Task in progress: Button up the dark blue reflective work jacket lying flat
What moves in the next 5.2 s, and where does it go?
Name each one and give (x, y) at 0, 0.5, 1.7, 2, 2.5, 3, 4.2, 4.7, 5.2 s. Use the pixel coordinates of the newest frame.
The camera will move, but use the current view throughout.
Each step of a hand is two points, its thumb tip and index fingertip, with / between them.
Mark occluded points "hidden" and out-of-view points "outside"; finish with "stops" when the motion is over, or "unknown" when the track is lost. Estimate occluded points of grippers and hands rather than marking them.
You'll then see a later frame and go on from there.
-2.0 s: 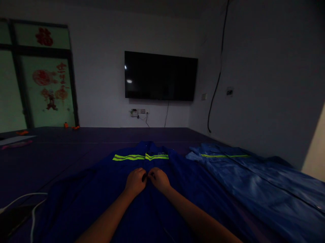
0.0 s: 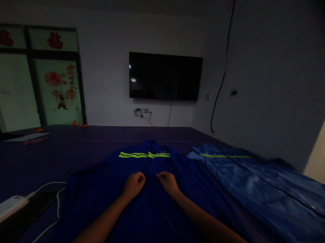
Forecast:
left hand: (144, 178)/(146, 181) (150, 199)/(150, 198) (150, 199)/(152, 198) (148, 198)/(152, 197) (150, 197)/(151, 200) (150, 195)/(151, 199) (147, 197)/(151, 199) (147, 196)/(151, 198) (154, 193)/(149, 200)
right hand: (157, 174)/(157, 179) (156, 193)/(160, 200) (158, 194)/(155, 199) (157, 193)/(154, 199) (154, 192)/(157, 204) (156, 186)/(158, 202) (155, 198)/(152, 199) stops

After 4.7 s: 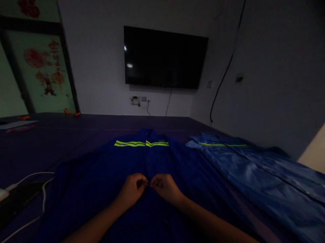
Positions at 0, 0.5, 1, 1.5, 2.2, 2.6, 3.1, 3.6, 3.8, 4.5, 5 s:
left hand: (145, 185)/(148, 187) (151, 182)/(146, 189) (147, 184)/(146, 182) (145, 185)/(146, 185) (143, 186)/(146, 187) (144, 186)/(146, 188) (143, 189)/(146, 189) stops

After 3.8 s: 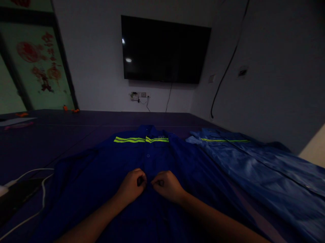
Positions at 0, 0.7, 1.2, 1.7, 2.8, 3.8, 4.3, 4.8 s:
left hand: (144, 183)/(147, 184) (145, 183)/(147, 184) (145, 184)/(147, 183) (145, 183)/(147, 183) (146, 183)/(149, 183) (154, 194)/(144, 196) (152, 236)/(151, 221) (153, 226)/(149, 214)
right hand: (155, 185)/(150, 187) (155, 186)/(150, 188) (155, 186)/(150, 188) (155, 186)/(150, 188) (151, 180)/(151, 182) (154, 188)/(166, 198) (165, 233)/(172, 214) (158, 212)/(160, 204)

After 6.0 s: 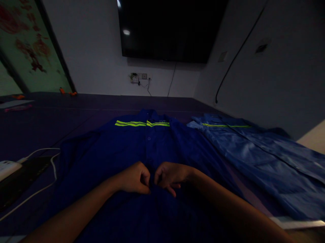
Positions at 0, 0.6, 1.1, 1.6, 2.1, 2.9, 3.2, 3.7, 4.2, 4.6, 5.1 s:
dark blue reflective work jacket: (149, 157) (149, 157) (149, 156) (149, 157) (149, 157) (149, 157) (149, 157) (149, 157) (149, 157) (148, 160) (149, 165)
left hand: (148, 194)/(147, 192) (152, 198)/(147, 194) (155, 201)/(147, 196) (153, 208)/(153, 191) (153, 204)/(151, 194) (151, 201)/(150, 196) (148, 197)/(149, 198) (146, 195)/(153, 196) (148, 204)/(152, 203) (159, 207)/(147, 194) (144, 241)/(154, 231)
right hand: (160, 189)/(154, 188) (157, 192)/(154, 192) (156, 193)/(153, 192) (156, 193)/(158, 195) (157, 194)/(154, 195) (156, 197)/(153, 195) (158, 198)/(155, 194) (154, 190)/(155, 193) (154, 192)/(156, 193) (151, 181)/(156, 191) (181, 228)/(181, 215)

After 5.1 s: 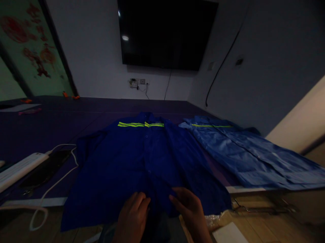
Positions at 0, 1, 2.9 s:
left hand: (144, 208)/(151, 202) (149, 205)/(150, 211) (140, 202)/(142, 194)
right hand: (170, 197)/(171, 191) (155, 209)/(155, 213) (159, 195)/(158, 203)

